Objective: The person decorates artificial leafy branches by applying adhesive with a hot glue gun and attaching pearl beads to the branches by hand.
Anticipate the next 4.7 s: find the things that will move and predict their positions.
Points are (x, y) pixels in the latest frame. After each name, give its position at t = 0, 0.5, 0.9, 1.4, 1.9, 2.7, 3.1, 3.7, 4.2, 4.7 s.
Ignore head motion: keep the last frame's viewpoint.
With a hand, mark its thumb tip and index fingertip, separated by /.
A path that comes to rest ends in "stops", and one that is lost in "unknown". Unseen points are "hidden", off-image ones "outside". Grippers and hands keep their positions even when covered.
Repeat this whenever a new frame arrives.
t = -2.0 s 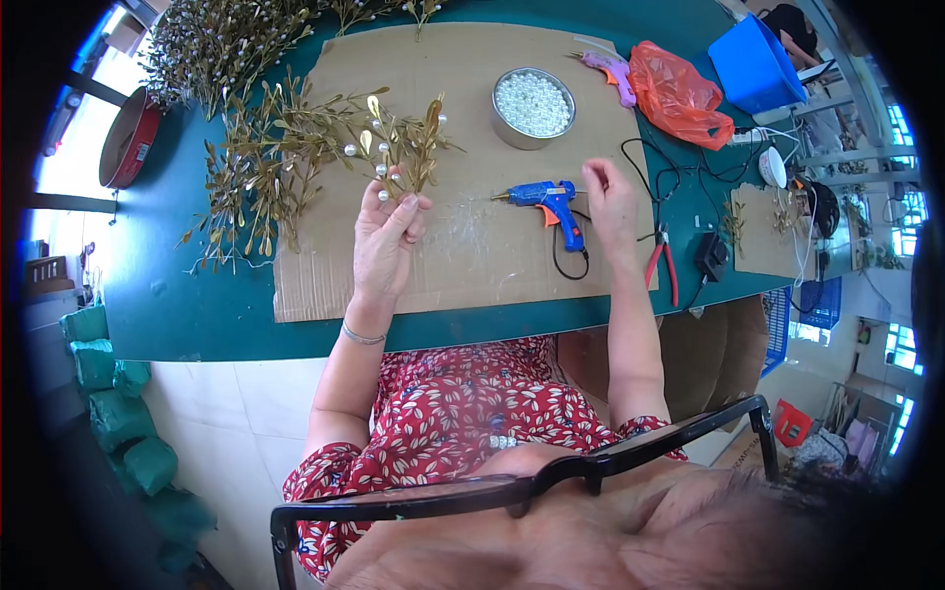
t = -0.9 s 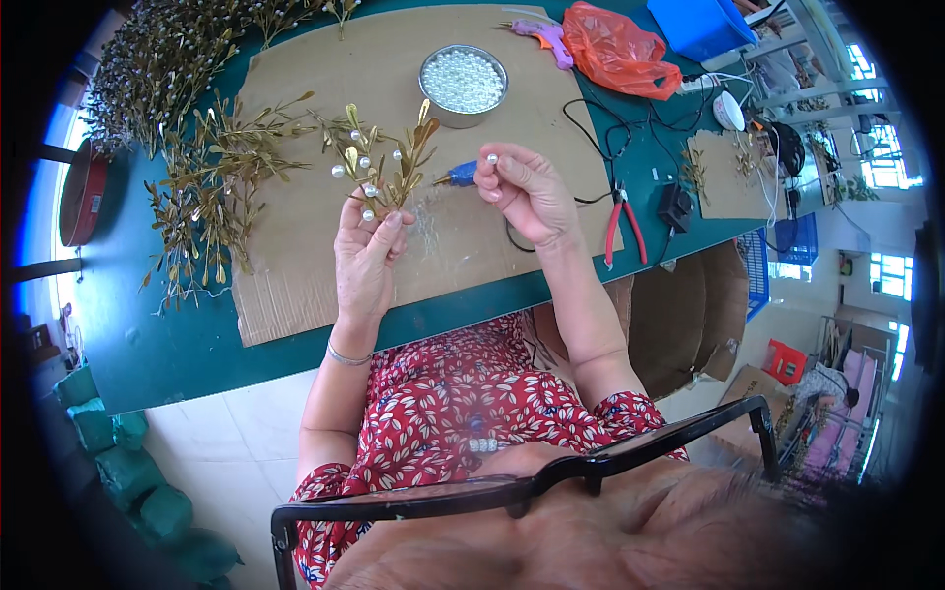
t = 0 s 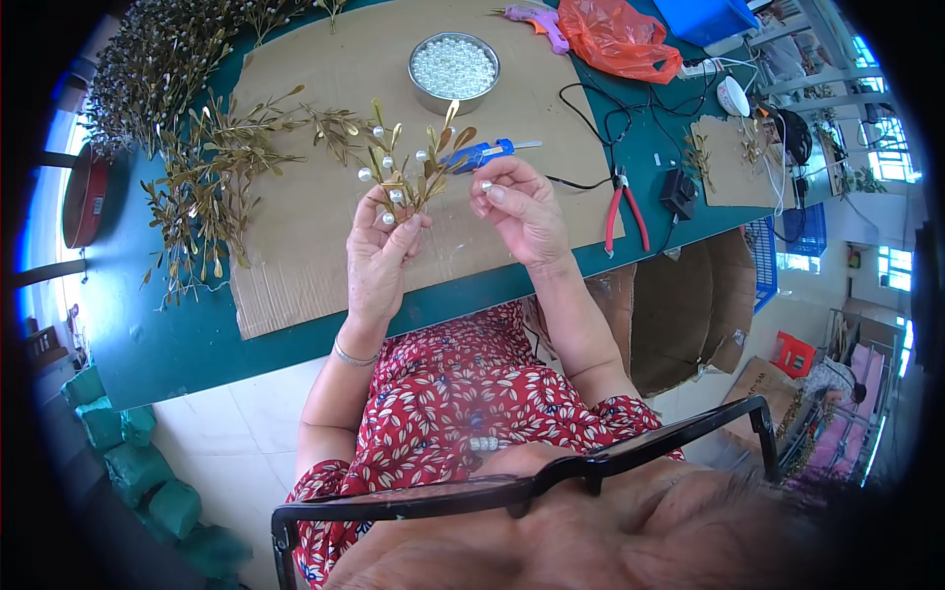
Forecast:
gold leafy branch with pearls: (409, 168) (416, 169) (419, 169) (432, 171) (437, 174) (434, 173) (433, 172) (243, 180) (356, 166) (396, 163)
blue hot glue gun: (483, 153) (483, 153) (483, 153) (483, 153) (483, 153) (483, 153) (483, 153) (483, 157) (532, 157) (577, 184)
white pearl bead: (486, 184) (486, 186) (485, 184) (474, 192) (474, 196) (467, 193) (462, 191) hidden hidden hidden
left hand: (411, 219)/(396, 185) (414, 217)/(395, 182) (418, 216)/(400, 183) (427, 217)/(409, 180) (429, 222)/(410, 179) (431, 219)/(413, 182) (430, 214)/(410, 179) (263, 217)/(262, 191) (365, 219)/(366, 189) (393, 212)/(403, 184)
right hand: (494, 191)/(487, 173) (495, 189)/(485, 171) (494, 186)/(483, 176) (478, 198)/(477, 183) (473, 202)/(477, 186) (465, 203)/(470, 186) (461, 202)/(468, 184) (505, 182)/(522, 172) (547, 186)/(536, 179) (567, 231)/(554, 195)

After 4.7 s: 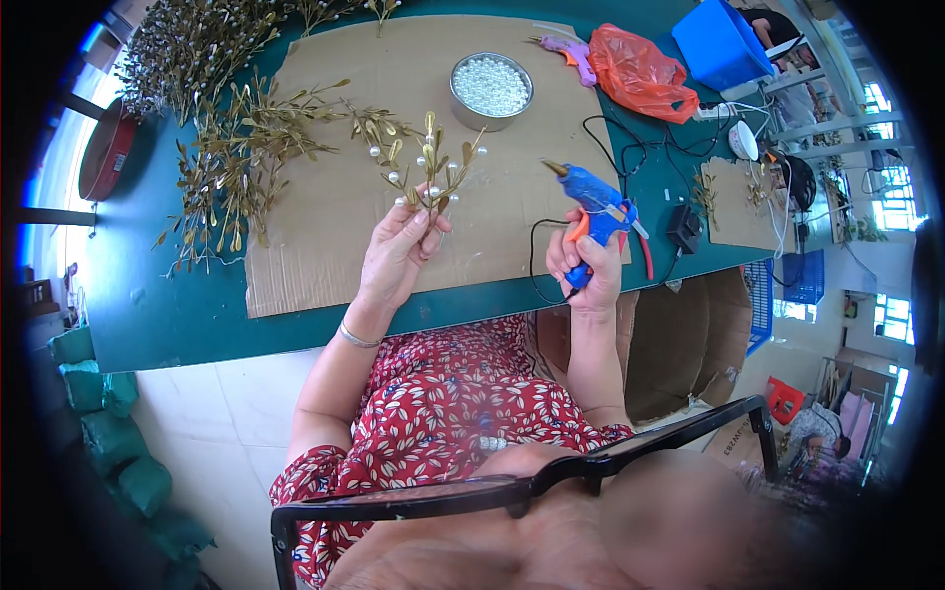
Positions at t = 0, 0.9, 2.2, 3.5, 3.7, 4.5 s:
gold leafy branch with pearls: (430, 167) (411, 161) (427, 180) (389, 160) (336, 152) (351, 159)
blue hot glue gun: (598, 202) (577, 205) (566, 209) (574, 173) (536, 179) (509, 182)
left hand: (421, 212)/(433, 187) (413, 205)/(422, 189) (409, 215)/(420, 196) (382, 199)/(394, 182) (337, 194)/(347, 174) (347, 197)/(357, 179)
right hand: (582, 247)/(573, 213) (559, 244)/(553, 226) (559, 253)/(552, 228) (579, 204)/(565, 188) (546, 204)/(543, 194) (507, 86)/(510, 78)

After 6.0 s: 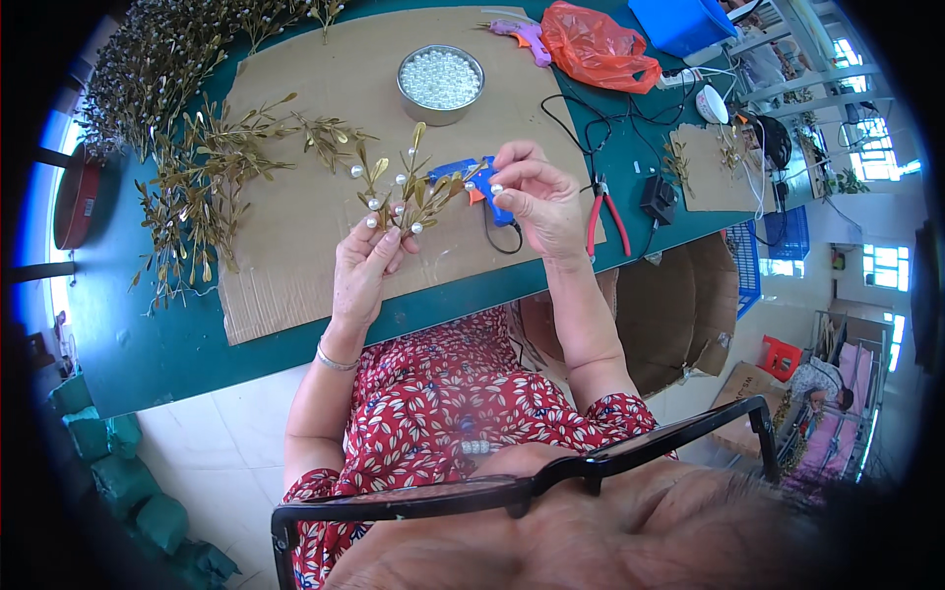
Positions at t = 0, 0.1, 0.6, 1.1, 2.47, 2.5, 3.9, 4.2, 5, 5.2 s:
gold leafy branch with pearls: (402, 189) (409, 191) (419, 197) (423, 201) (426, 206) (427, 206) (360, 164) (353, 169) (328, 164) (333, 161)
white pearl bead: (496, 189) (490, 193) (468, 205) (467, 214) hidden hidden hidden hidden hidden hidden
left hand: (391, 229)/(404, 210) (396, 231)/(406, 211) (404, 235)/(413, 215) (401, 236)/(408, 217) (405, 239)/(413, 225) (405, 239)/(413, 225) (363, 205)/(372, 192) (364, 208)/(367, 196) (336, 209)/(334, 193) (338, 207)/(328, 188)
right hand: (496, 201)/(498, 182) (491, 203)/(496, 184) (470, 218)/(472, 198) (472, 223)/(473, 200) (475, 235)/(469, 216) (475, 235)/(469, 216) (396, 214)/(401, 206) (409, 188)/(416, 189) (503, 158)/(504, 159) (493, 188)/(507, 176)

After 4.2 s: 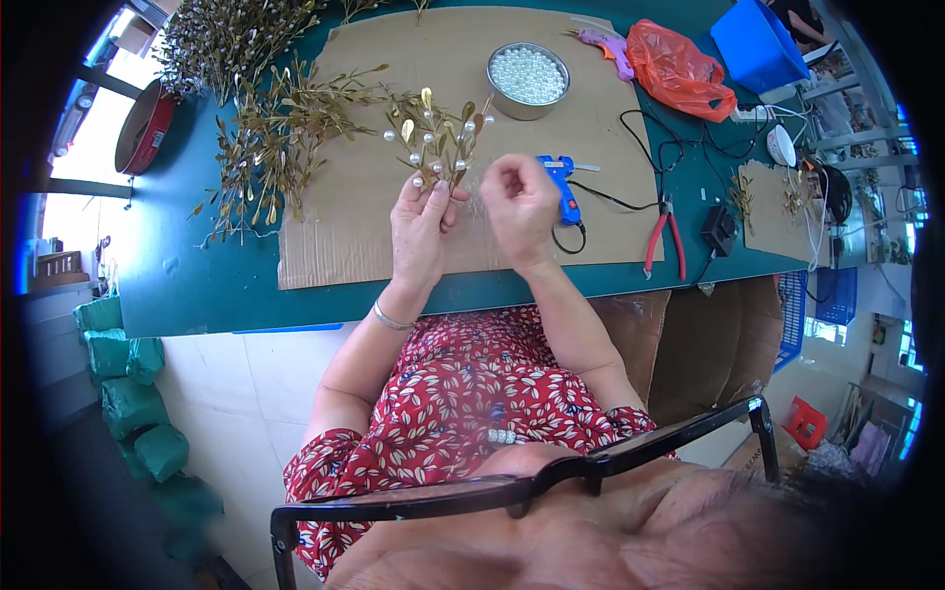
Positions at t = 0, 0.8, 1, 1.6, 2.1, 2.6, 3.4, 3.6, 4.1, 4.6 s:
gold leafy branch with pearls: (437, 145) (414, 135) (418, 133) (431, 124) (460, 128) (450, 132) (448, 134) (455, 132) (423, 137) (301, 82)
left hand: (441, 183)/(445, 172) (414, 179)/(414, 164) (416, 178)/(409, 158) (424, 176)/(410, 144) (443, 178)/(425, 148) (432, 179)/(421, 157) (435, 182)/(441, 170) (442, 185)/(445, 172) (422, 187)/(430, 176) (319, 122)/(329, 108)
right hand: (488, 172)/(495, 174) (580, 161)/(581, 162) (566, 190)/(580, 182) (577, 176)/(577, 182) (463, 164)/(472, 152) (686, 165)/(667, 185) (480, 175)/(486, 155) (472, 154)/(476, 143) (480, 144)/(479, 139) (674, 172)/(660, 193)

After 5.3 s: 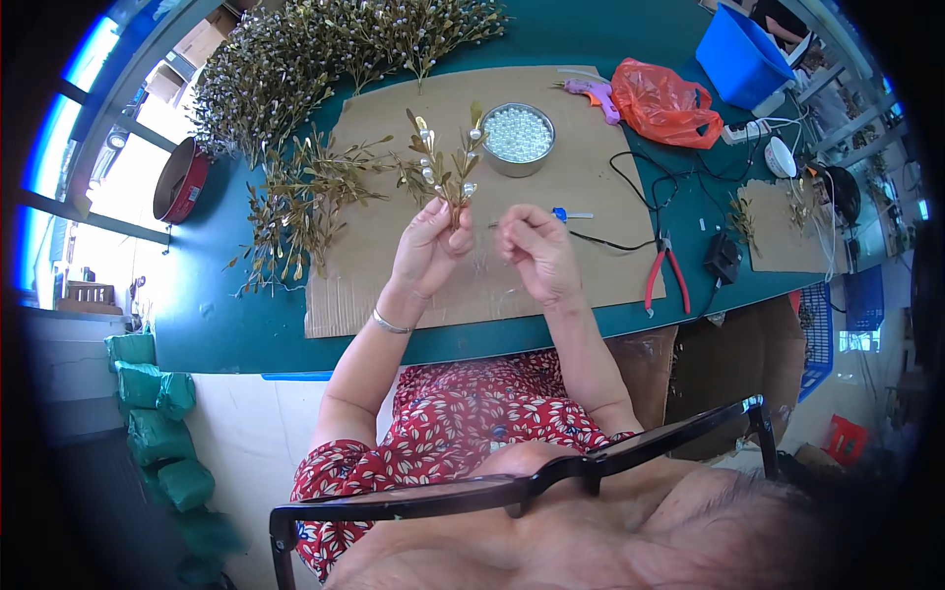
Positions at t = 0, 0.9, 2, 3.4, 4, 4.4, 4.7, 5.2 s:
gold leafy branch with pearls: (444, 164) (329, 15) hidden hidden hidden hidden hidden hidden
blue hot glue gun: (558, 215) (558, 215) (558, 215) (558, 215) (558, 215) (541, 220) (540, 220) (600, 220)
gold leafy branch: hidden hidden hidden (327, 102) (453, 185) (477, 199) (464, 200) (456, 203)
left hand: (442, 206)/(460, 199) (340, 29)/(344, 34) (435, 291)/(446, 267) (302, 126)/(299, 125) (443, 227)/(463, 228) (456, 239)/(470, 240) (458, 241)/(471, 240) (453, 240)/(467, 228)
right hand: (513, 224)/(509, 222) (654, 251)/(644, 266) (529, 249)/(467, 251) (578, 253)/(588, 240) (566, 249)/(578, 237) (555, 250)/(570, 240) (558, 245)/(569, 233) (589, 252)/(602, 228)

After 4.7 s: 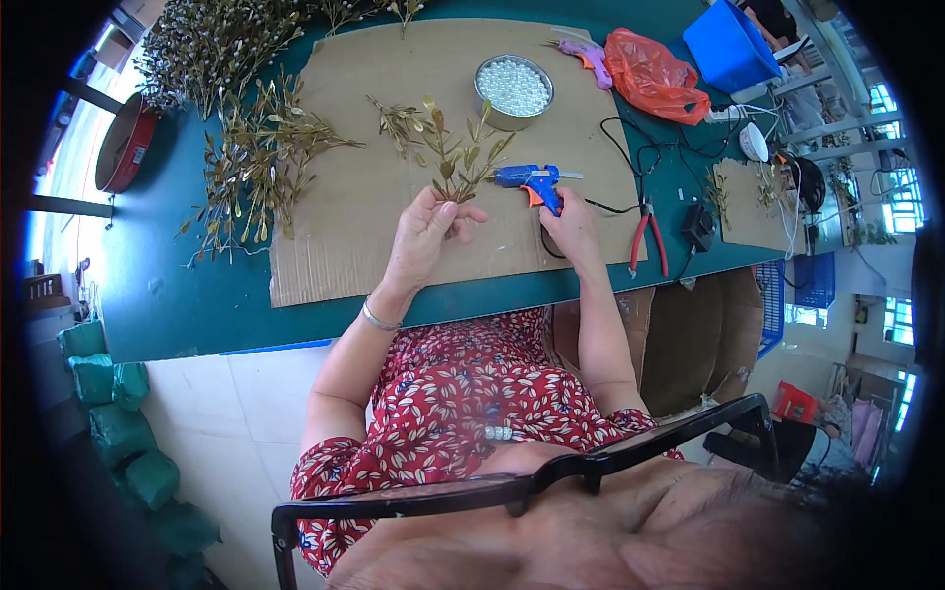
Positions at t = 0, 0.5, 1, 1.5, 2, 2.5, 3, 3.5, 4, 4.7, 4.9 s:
blue hot glue gun: (532, 180) (615, 190) (561, 224) (558, 222) (558, 220) (556, 217) (557, 221) (558, 217) (549, 183) (526, 189) (526, 189)
gold leafy branch: (461, 153) (451, 156) (467, 157) (471, 161) (474, 165) (473, 163) (473, 164) (476, 165) (405, 120) (413, 125) (412, 127)
left hand: (453, 199)/(465, 198) (445, 197)/(460, 185) (454, 199)/(479, 195) (456, 204)/(477, 203) (452, 205)/(471, 208) (456, 206)/(467, 217) (457, 205)/(472, 211) (458, 207)/(476, 205) (402, 162)/(412, 159) (408, 165)/(417, 158) (406, 169)/(419, 162)
right hand: (545, 207)/(555, 195) (594, 219)/(605, 196) (544, 262)/(543, 248) (543, 260)/(541, 248) (549, 258)/(546, 249) (548, 257)/(546, 245) (547, 259)/(546, 245) (547, 258)/(546, 245) (564, 208)/(564, 199) (521, 100)/(517, 95) (524, 95)/(523, 89)

